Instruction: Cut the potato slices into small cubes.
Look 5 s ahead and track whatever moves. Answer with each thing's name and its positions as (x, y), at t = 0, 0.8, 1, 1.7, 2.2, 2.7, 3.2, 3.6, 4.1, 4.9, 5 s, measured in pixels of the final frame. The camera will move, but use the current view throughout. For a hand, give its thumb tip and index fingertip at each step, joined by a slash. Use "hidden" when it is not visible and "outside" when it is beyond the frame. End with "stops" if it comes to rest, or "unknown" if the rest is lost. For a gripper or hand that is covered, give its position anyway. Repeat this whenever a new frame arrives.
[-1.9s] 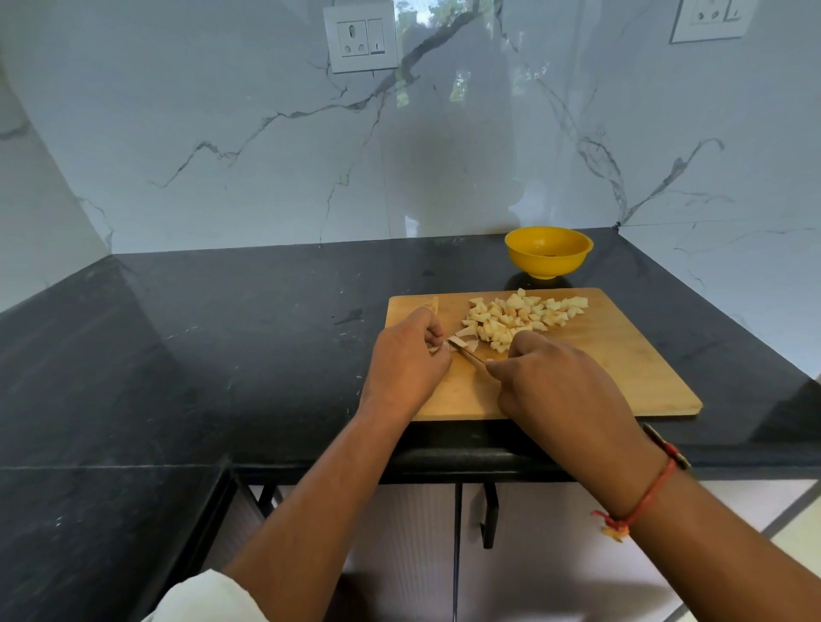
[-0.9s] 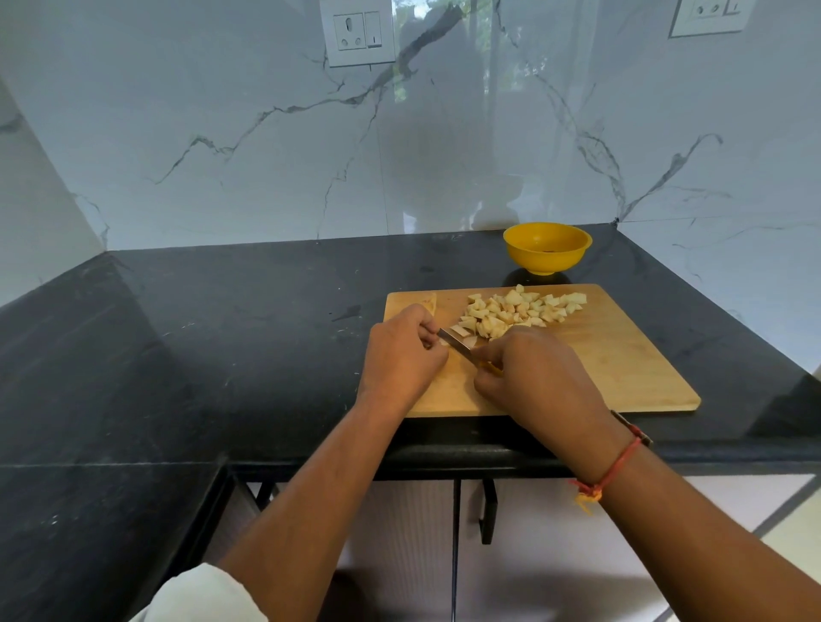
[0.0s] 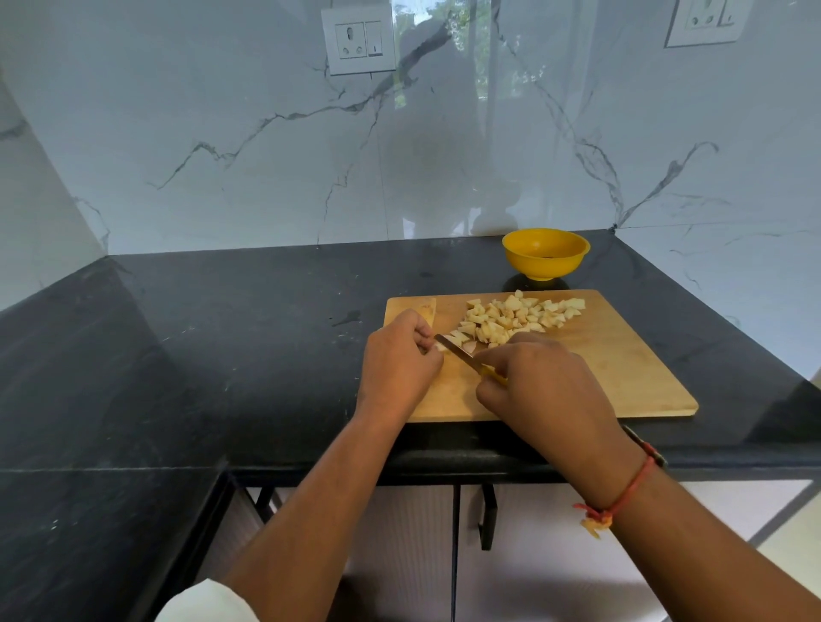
small knife with yellow handle: (473, 364) (470, 364) (473, 362) (481, 337) (484, 340) (478, 345) (477, 348) (477, 348) (479, 346) (483, 338) (488, 335)
left hand: (438, 345)/(435, 334) (436, 343)/(434, 335) (436, 341)/(434, 335) (435, 336)/(434, 331) (440, 335)/(453, 323) (417, 322)/(410, 308) (408, 320)/(410, 312) (424, 323)/(428, 292) (428, 317)/(429, 294) (402, 306)/(406, 301) (417, 318)/(419, 313)
right hand: (477, 368)/(465, 345) (473, 370)/(461, 356) (484, 372)/(467, 360) (486, 342)/(476, 320) (488, 344)/(486, 323) (483, 349)/(480, 326) (482, 349)/(479, 326) (481, 349)/(479, 327) (484, 349)/(480, 329) (491, 342)/(487, 331) (494, 339)/(490, 330)

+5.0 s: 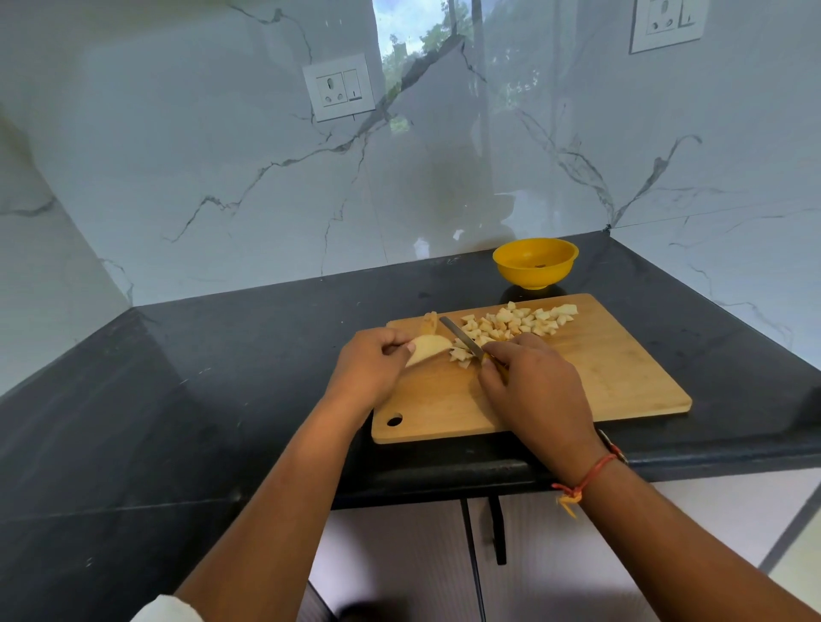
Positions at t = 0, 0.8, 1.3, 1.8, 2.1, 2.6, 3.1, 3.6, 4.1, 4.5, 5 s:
small knife with yellow handle: (477, 350) (470, 358) (452, 361) (436, 362) (427, 363) (445, 385) (463, 400) (476, 364) stops
half-moon potato slice: (427, 348) (421, 371) (427, 370) (427, 371) (421, 370) (425, 367) (430, 367) (430, 368) (428, 366) (432, 367) (437, 368)
narrow potato wedge: hidden hidden hidden hidden hidden hidden hidden hidden hidden (421, 371) (423, 391)
left hand: (409, 340)/(413, 334) (416, 362)/(414, 366) (434, 381)/(422, 358) (432, 378)/(430, 369) (432, 375)/(432, 373) (434, 379)/(424, 368) (436, 378)/(424, 366) (440, 381)/(427, 348) (443, 381)/(426, 346) (437, 383)/(428, 352) (429, 370)/(435, 362)
right hand: (482, 354)/(479, 345) (476, 357)/(471, 350) (460, 360)/(449, 350) (448, 368)/(445, 366) (436, 378)/(438, 373) (452, 403)/(452, 388) (482, 422)/(461, 400) (486, 365)/(474, 347) (488, 372)/(486, 349) stops

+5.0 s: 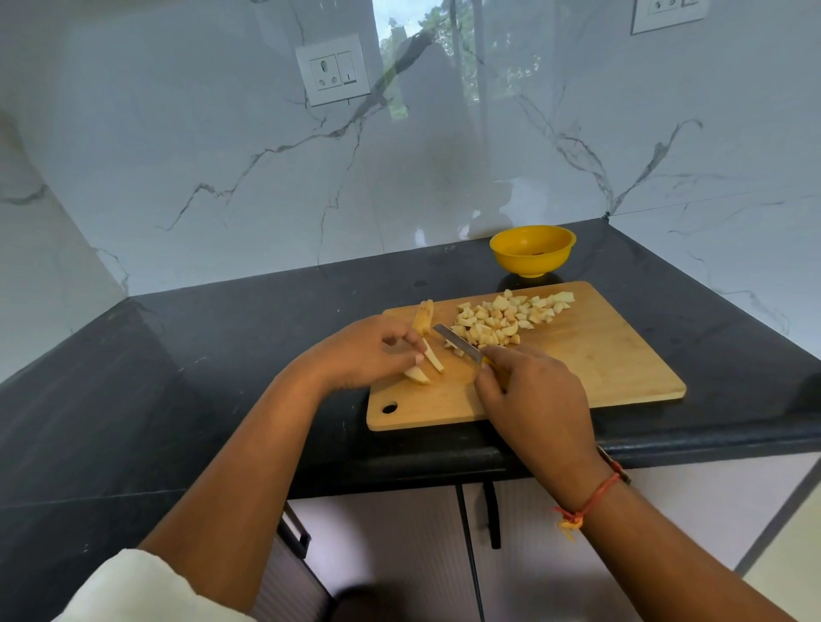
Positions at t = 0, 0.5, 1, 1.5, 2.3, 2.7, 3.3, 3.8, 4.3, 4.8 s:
small knife with yellow handle: (473, 354) (479, 353) (464, 362) (463, 365) (455, 363) (460, 367) (450, 361) (468, 358) (445, 360) (460, 356)
left hand: (424, 357)/(431, 349) (439, 355)/(448, 348) (440, 352)/(441, 348) (441, 347)/(439, 348) (429, 349)/(430, 346) (430, 345)/(430, 345) (427, 345)/(429, 342) (428, 346)/(429, 346) (425, 348)/(428, 347) (417, 345)/(419, 344)
right hand: (481, 359)/(480, 337) (484, 361)/(478, 333) (469, 369)/(459, 349) (474, 378)/(460, 357) (460, 367)/(446, 352) (476, 378)/(460, 355) (458, 367)/(445, 358) (482, 372)/(464, 347) (454, 364)/(438, 351) (474, 371)/(456, 344)

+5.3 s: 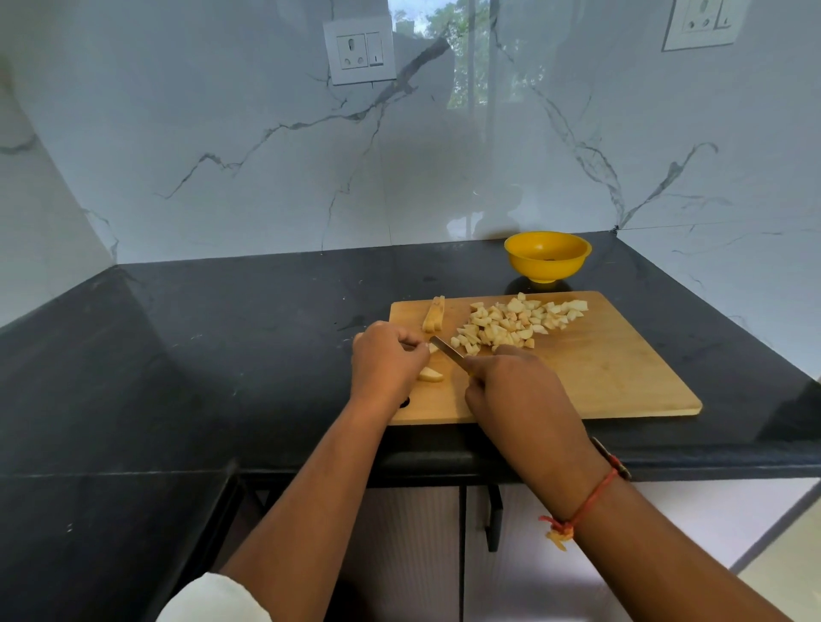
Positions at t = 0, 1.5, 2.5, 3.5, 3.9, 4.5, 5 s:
narrow potato wedge: (430, 375) (430, 375) (430, 375) (433, 353) (431, 351) stops
right hand: (469, 365)/(452, 345) (493, 379)/(471, 349) (484, 358)/(476, 333) (481, 366)/(468, 338) (475, 373)/(462, 352) (472, 369)/(459, 352) (479, 380)/(463, 357)

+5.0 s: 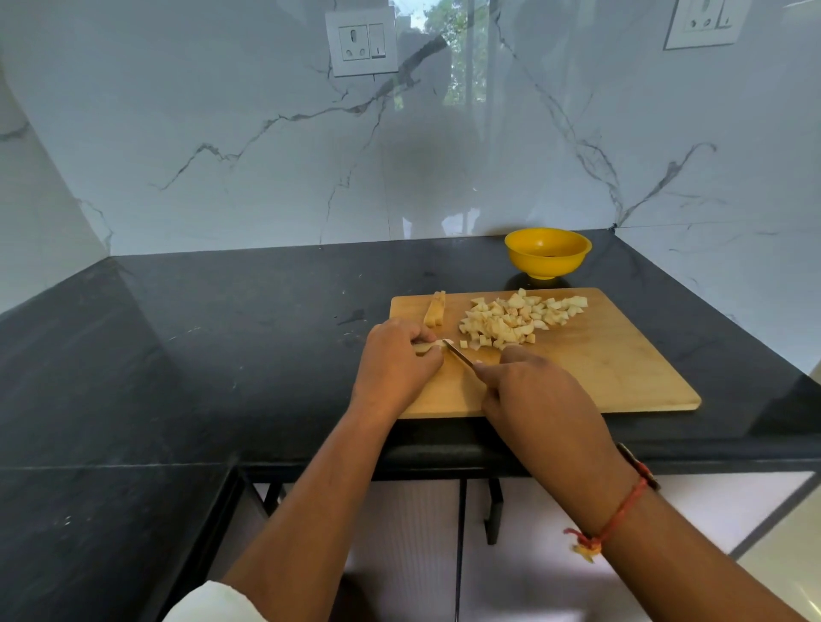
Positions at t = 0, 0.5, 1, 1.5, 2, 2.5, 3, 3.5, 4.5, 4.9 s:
small knife with yellow handle: (470, 364) (466, 358) (456, 355) (477, 355) (459, 357) (470, 361) (465, 360) (460, 360) (454, 357) (471, 356)
left hand: (440, 340)/(438, 331) (439, 345)/(436, 334) (437, 344)/(436, 337) (437, 344)/(431, 330) (436, 344)/(432, 332) (436, 345)/(430, 332) (436, 342)/(431, 336) (437, 341)/(434, 336) (432, 345)/(422, 328) (436, 343)/(419, 326)
right hand: (482, 374)/(465, 351) (474, 364)/(457, 337) (460, 360)/(447, 342) (488, 369)/(472, 344) (457, 361)/(448, 340) (486, 373)/(469, 350) (471, 365)/(458, 344) (467, 370)/(452, 350) (455, 357)/(444, 335) (485, 370)/(469, 347)

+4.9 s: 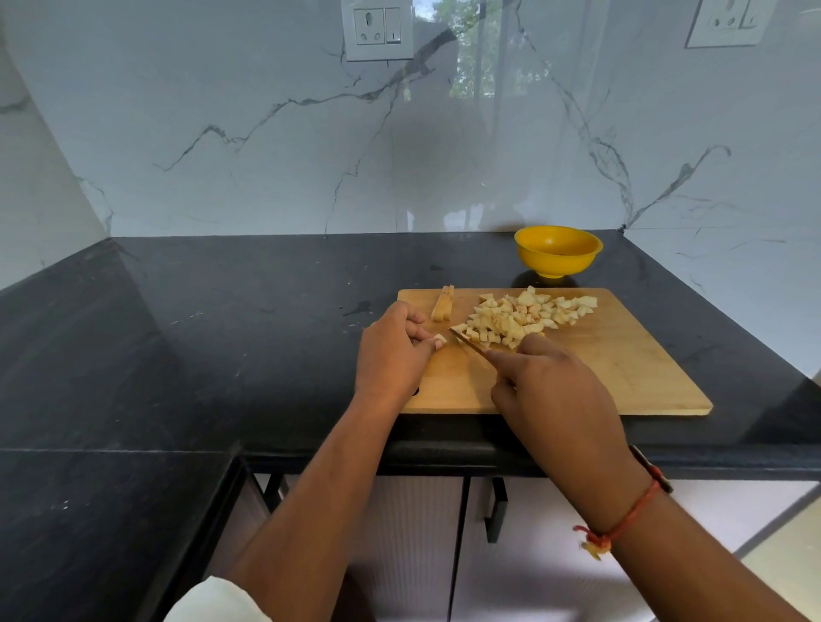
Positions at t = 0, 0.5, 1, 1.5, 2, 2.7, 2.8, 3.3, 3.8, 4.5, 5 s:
small knife with yellow handle: (481, 351) (471, 357) (468, 358) (473, 353) (470, 355) (488, 349) (475, 357) (498, 345) (521, 335) (506, 326) (496, 344)
left hand: (444, 337)/(427, 319) (434, 338)/(430, 321) (437, 338)/(430, 322) (432, 329)/(429, 315) (442, 336)/(431, 318) (434, 329)/(435, 313) (423, 327)/(428, 308) (427, 330)/(427, 311) (442, 336)/(436, 321) (451, 312)/(442, 296) (431, 312)/(431, 299)
right hand: (495, 366)/(479, 342) (473, 363)/(461, 339) (481, 371)/(463, 344) (488, 369)/(471, 336) (473, 360)/(462, 335) (495, 363)/(480, 334) (483, 364)/(469, 341) (511, 352)/(497, 328) (532, 340)/(522, 318) (509, 328)/(510, 312) (503, 344)/(500, 331)

